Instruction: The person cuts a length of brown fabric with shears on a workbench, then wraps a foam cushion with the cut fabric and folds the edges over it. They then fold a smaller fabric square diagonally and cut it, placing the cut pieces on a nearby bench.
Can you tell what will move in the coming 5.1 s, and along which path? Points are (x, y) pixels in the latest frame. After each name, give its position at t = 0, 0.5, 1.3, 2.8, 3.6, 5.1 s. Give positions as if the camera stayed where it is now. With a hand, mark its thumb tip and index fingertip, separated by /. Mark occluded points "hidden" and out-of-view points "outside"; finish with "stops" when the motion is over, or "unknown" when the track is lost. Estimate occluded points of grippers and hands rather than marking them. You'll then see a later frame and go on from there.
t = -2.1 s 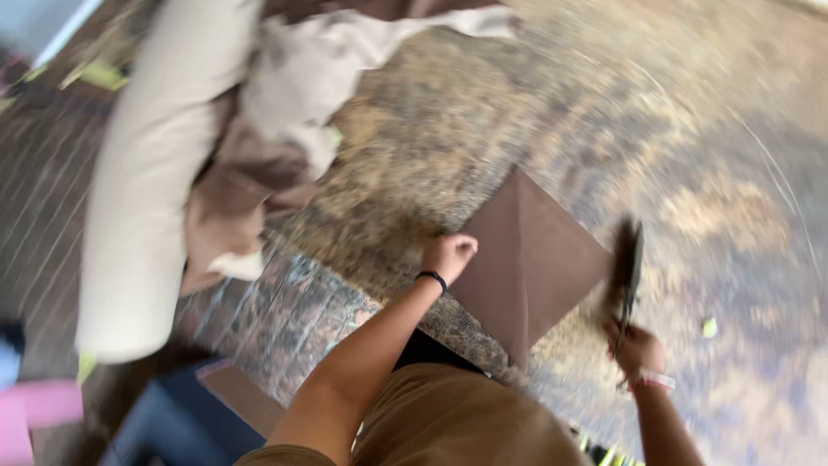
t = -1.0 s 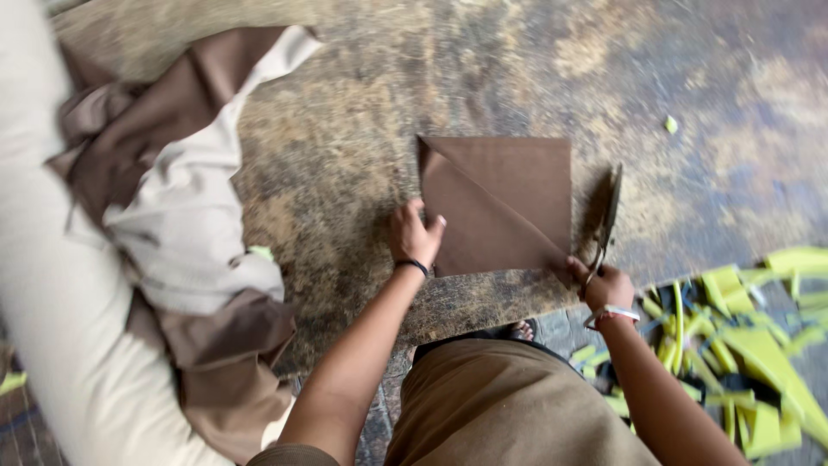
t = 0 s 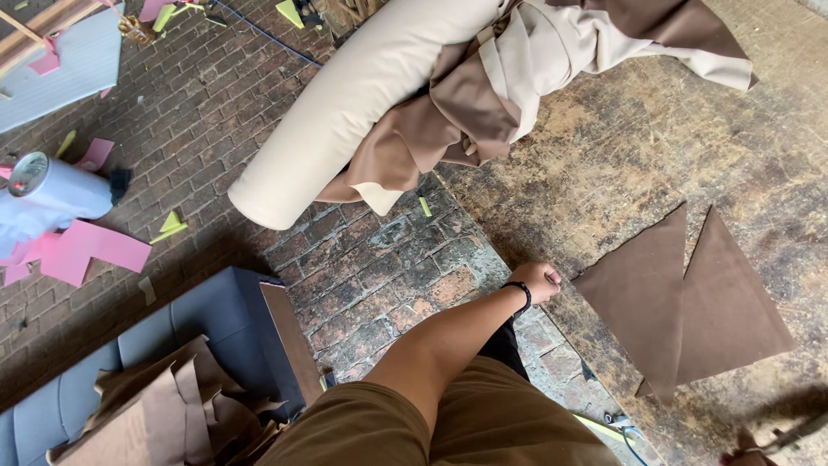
large metal shears: (789, 438) outside stops
brown fabric triangle with pale backing: (640, 295) (632, 321) (680, 355) (653, 302) (649, 320) (657, 320)
left hand: (562, 288)/(560, 283) (621, 275)/(619, 267) (691, 262)/(700, 262) (574, 243)/(573, 240) (560, 284)/(556, 280) (562, 283)/(557, 277)
right hand: (742, 408)/(739, 424) (650, 423)/(689, 441) outside (724, 402)/(722, 406) (720, 410)/(713, 414) (726, 408)/(728, 417)

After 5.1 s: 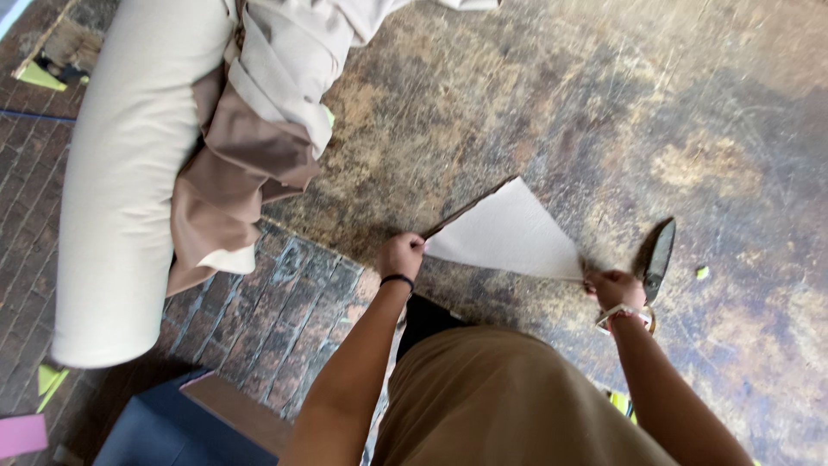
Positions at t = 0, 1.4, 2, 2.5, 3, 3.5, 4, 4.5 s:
large metal shears: (656, 265) (663, 307) (515, 333) (506, 302) (506, 286) (506, 254) (505, 231) (509, 207)
brown fabric triangle with pale backing: (507, 236) (497, 242) (501, 246) (498, 242) (494, 239) (491, 235) (483, 233) (479, 233)
left hand: (426, 243)/(420, 240) (476, 279)/(476, 265) (475, 280)/(481, 274) (482, 277)/(486, 271) (481, 271)/(485, 269) stops
right hand: (586, 273)/(591, 278) (618, 339)/(627, 342) (498, 378)/(493, 386) (476, 343)/(483, 358) (482, 320)/(488, 341) (487, 289)/(496, 311) (487, 267)/(492, 287) (491, 246)/(498, 270)

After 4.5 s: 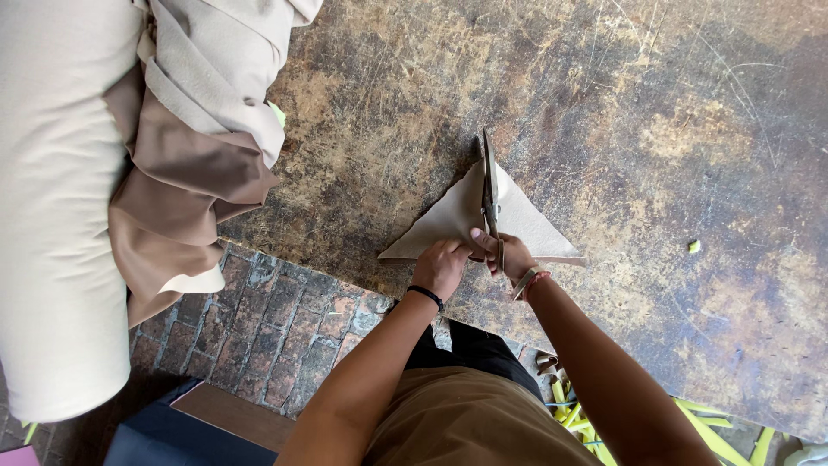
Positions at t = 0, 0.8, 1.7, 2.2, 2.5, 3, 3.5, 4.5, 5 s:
large metal shears: (490, 197) (651, 239) (650, 257) (650, 257) (650, 257) (650, 257) (650, 257) (650, 257) hidden
brown fabric triangle with pale backing: (459, 217) (457, 157) (500, 219) (515, 179) (495, 223) (500, 218) (499, 216) (362, 350) (274, 464)
left hand: (460, 256)/(465, 251) (468, 199)/(464, 190) (480, 228)/(472, 213) (483, 200)/(477, 202) (478, 231)/(472, 228) (476, 226)/(469, 221) (488, 238)/(474, 228) (350, 380)/(352, 343) outside
right hand: (473, 232)/(483, 255) (610, 261)/(612, 280) (534, 235)/(525, 223) (566, 204)/(560, 191) (536, 251)/(535, 244) (547, 245)/(548, 240) (532, 250)/(543, 239) (379, 352)/(372, 336) (285, 459)/(269, 448)

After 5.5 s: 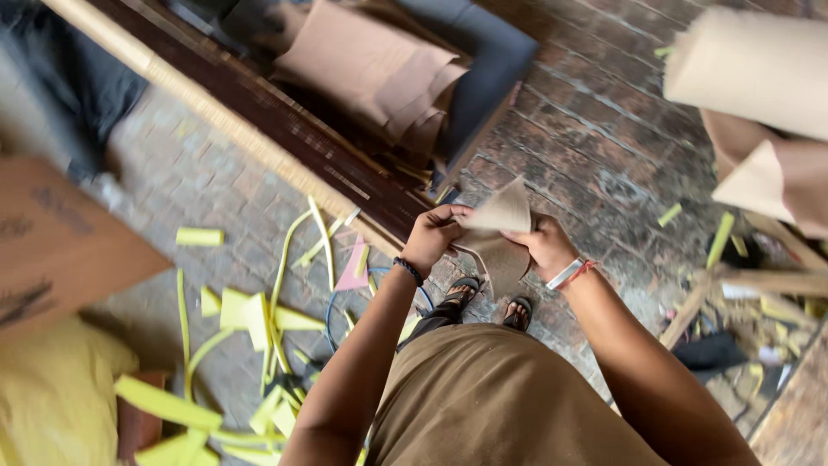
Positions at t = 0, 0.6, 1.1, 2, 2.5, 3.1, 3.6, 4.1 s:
brown fabric triangle with pale backing: (497, 233) (464, 267) (399, 213) (352, 204) (357, 211) (365, 216) (352, 231) (352, 231)
left hand: (462, 230)/(472, 220) (411, 261)/(413, 257) (364, 226)/(363, 222) (342, 203)/(341, 204) (350, 224)/(351, 224) (361, 213)/(352, 222) (408, 187)/(405, 187) (535, 197)/(530, 192)
right hand: (505, 230)/(498, 222) (484, 249)/(484, 250) (418, 188)/(406, 199) (359, 195)/(363, 197) (366, 180)/(353, 173) (383, 225)/(375, 202) unknown

